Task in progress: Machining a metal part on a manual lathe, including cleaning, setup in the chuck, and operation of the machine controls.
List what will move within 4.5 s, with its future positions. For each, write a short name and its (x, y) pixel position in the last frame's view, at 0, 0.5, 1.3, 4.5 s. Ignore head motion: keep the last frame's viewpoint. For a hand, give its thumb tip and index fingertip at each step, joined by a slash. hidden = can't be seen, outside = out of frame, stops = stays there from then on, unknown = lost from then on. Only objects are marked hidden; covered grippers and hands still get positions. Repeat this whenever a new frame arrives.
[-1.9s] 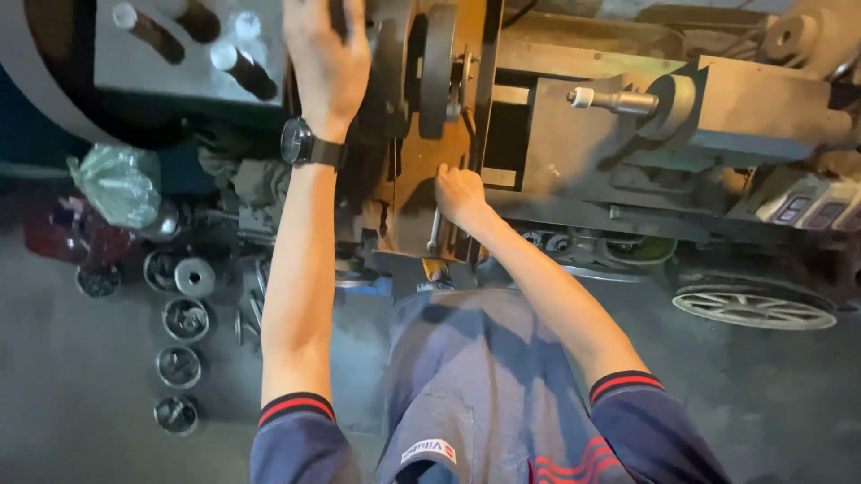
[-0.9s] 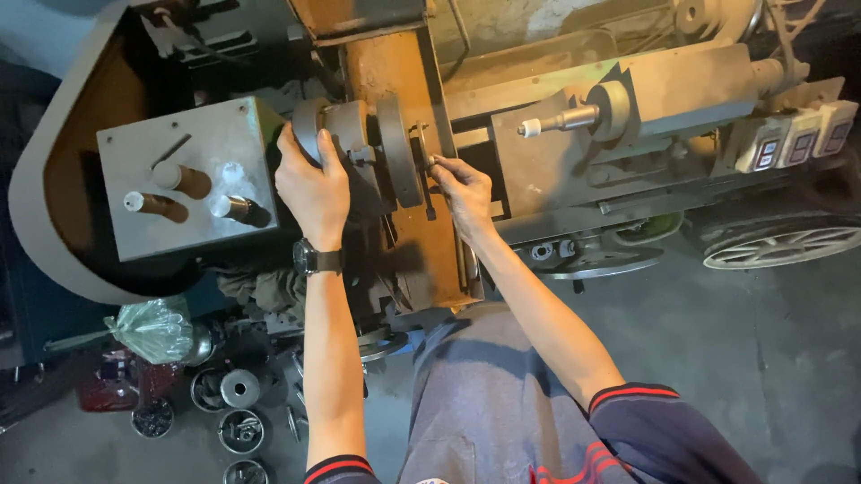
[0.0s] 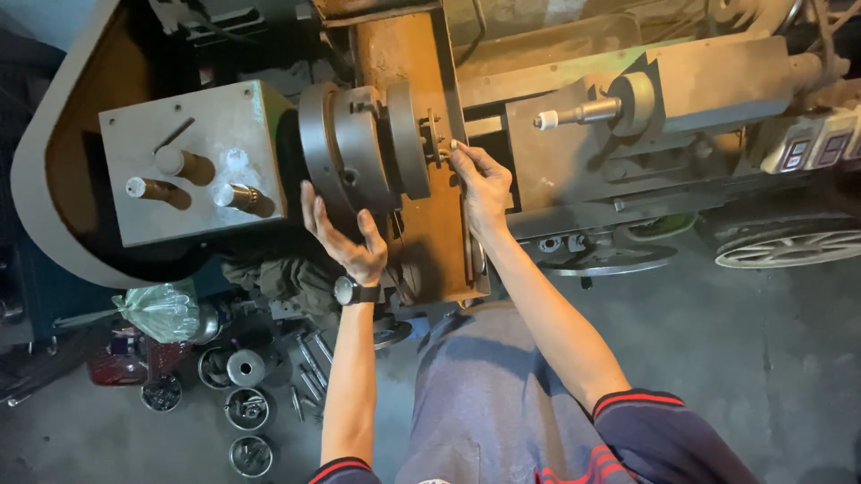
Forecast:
round metal lathe chuck: (361, 145) (361, 142) (357, 148) (290, 211)
small chrome handwheel: (386, 333) (386, 333) (386, 333) (369, 348)
left hand: (359, 207)/(315, 195) (324, 108)/(303, 96) (341, 145)/(305, 120) (347, 370)/(345, 368)

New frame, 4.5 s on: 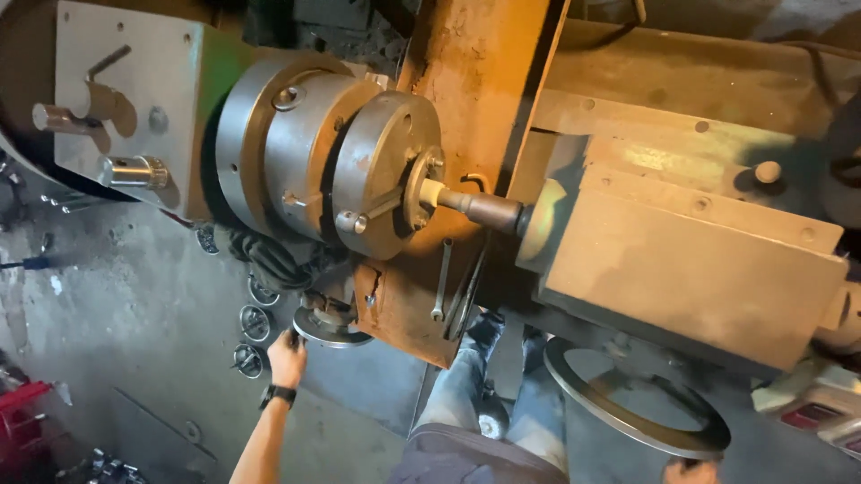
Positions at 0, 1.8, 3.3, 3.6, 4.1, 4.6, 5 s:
round metal lathe chuck: (320, 155) (364, 147) (315, 156) (265, 191) (244, 216) (331, 158) (284, 184)
dark metal tapping rod: (464, 296) (464, 296) (447, 325) (456, 326) outside (766, 314) (799, 347)
small chrome handwheel: (332, 329) outside stops
left hand: (302, 340)/(302, 335) (250, 154)/(198, 127) (247, 91)/(235, 72) (293, 292)/(278, 275) (243, 314)/(240, 307) (300, 46)/(286, 42) (235, 206)/(192, 176)

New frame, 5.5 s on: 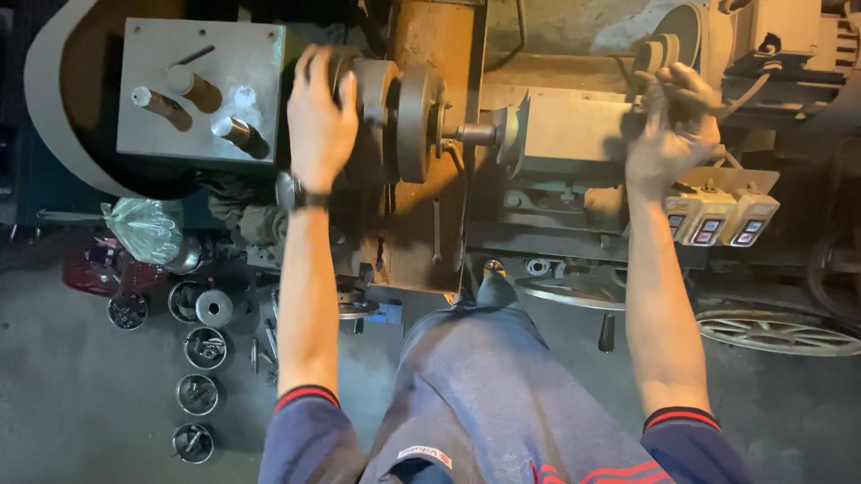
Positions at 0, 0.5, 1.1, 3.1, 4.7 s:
dark metal tapping rod: (683, 97) (475, 20) hidden hidden hidden
left hand: (342, 79)/(327, 56) (352, 42)/(335, 57) (347, 51)/(323, 54) (344, 142)/(311, 124) (347, 40)/(325, 46)
right hand: (657, 81)/(673, 73) (487, 4)/(471, 6) (560, 10)/(544, 22) unknown

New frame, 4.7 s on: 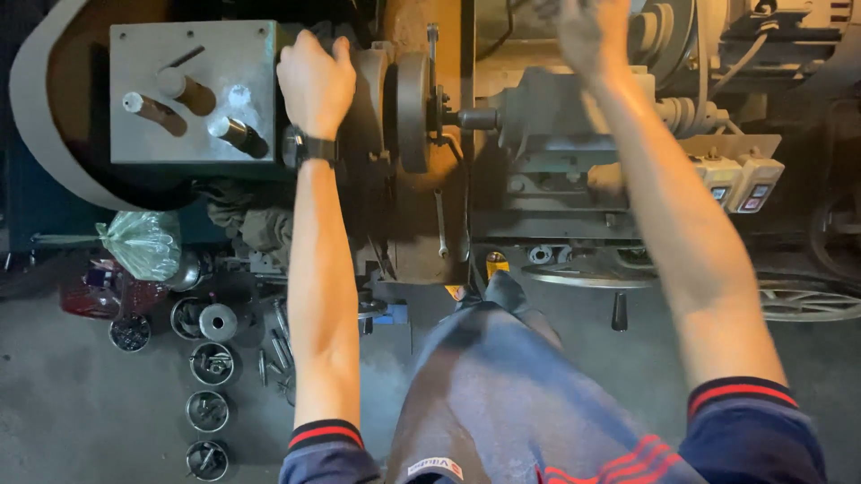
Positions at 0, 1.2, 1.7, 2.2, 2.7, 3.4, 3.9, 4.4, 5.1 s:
dark metal tapping rod: hidden (622, 17) (626, 20) (630, 17) (630, 11) outside outside (619, 16) (624, 13)
left hand: (339, 40)/(318, 48) (346, 247)/(337, 235) (283, 302)/(267, 302) (344, 45)/(333, 57) (366, 216)/(345, 202) (347, 37)/(332, 53) (344, 40)/(319, 51) (358, 212)/(349, 199) (358, 204)/(338, 188)

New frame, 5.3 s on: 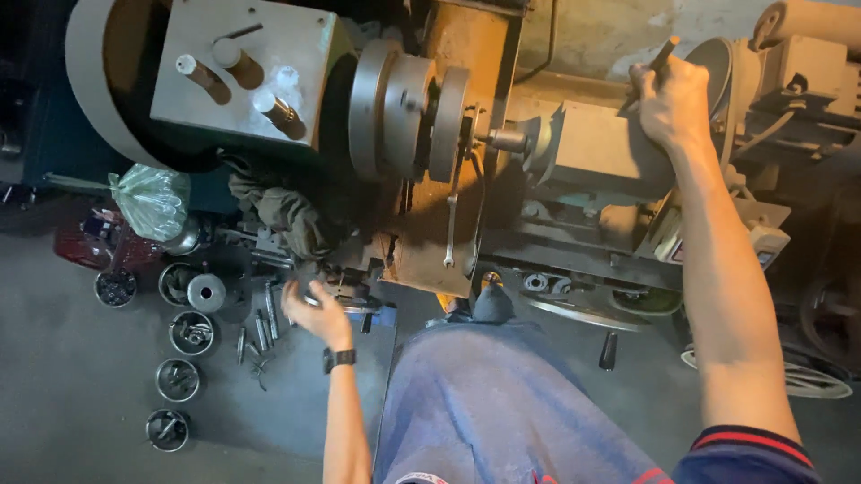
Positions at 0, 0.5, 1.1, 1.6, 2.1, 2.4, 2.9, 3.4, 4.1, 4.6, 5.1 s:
dark metal tapping rod: (652, 67) (655, 69) (663, 65) (662, 67) (659, 65) (632, 36) (486, 37) (561, 52) (646, 69) stops
left hand: (317, 282)/(308, 278) (272, 259)/(269, 248) (385, 72)/(359, 58) (367, 161)/(353, 143) (380, 117)/(350, 87) (392, 46)/(372, 53) (396, 44)/(370, 48) (378, 124)/(353, 102) (389, 54)/(364, 46) (370, 198)/(353, 185) (393, 43)/(380, 44)
right hand: (647, 71)/(639, 90) (651, 72)/(638, 84) (656, 65)/(649, 87) (654, 66)/(648, 85) (654, 68)/(640, 80) (619, 22)/(611, 43) (480, 2)/(480, 30) unknown

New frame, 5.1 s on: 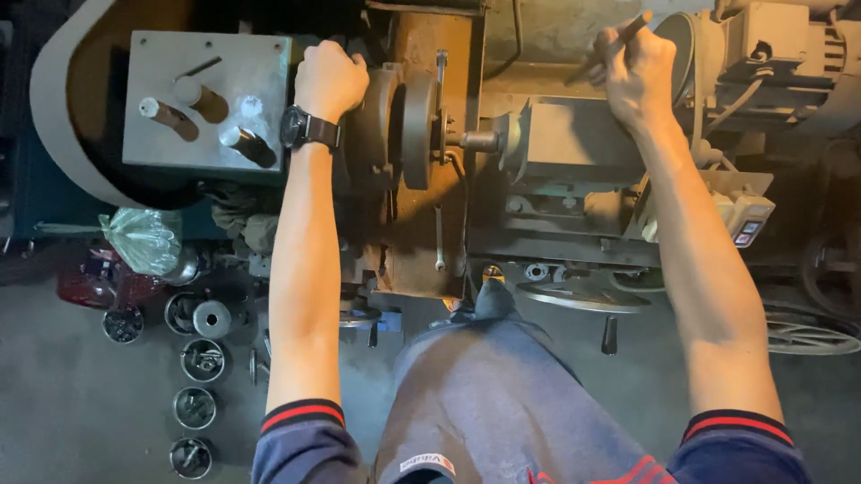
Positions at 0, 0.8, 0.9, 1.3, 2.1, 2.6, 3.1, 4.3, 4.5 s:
dark metal tapping rod: (612, 47) (614, 42) (615, 41) (639, 50) (642, 50) (647, 50) stops
left hand: (355, 55)/(343, 57) (353, 56)/(326, 56) (349, 81)/(324, 68) (359, 211)/(339, 201) (337, 263)/(329, 251) (260, 298)/(240, 294) (361, 52)/(339, 61) (368, 52)/(346, 54) (358, 63)/(333, 62)

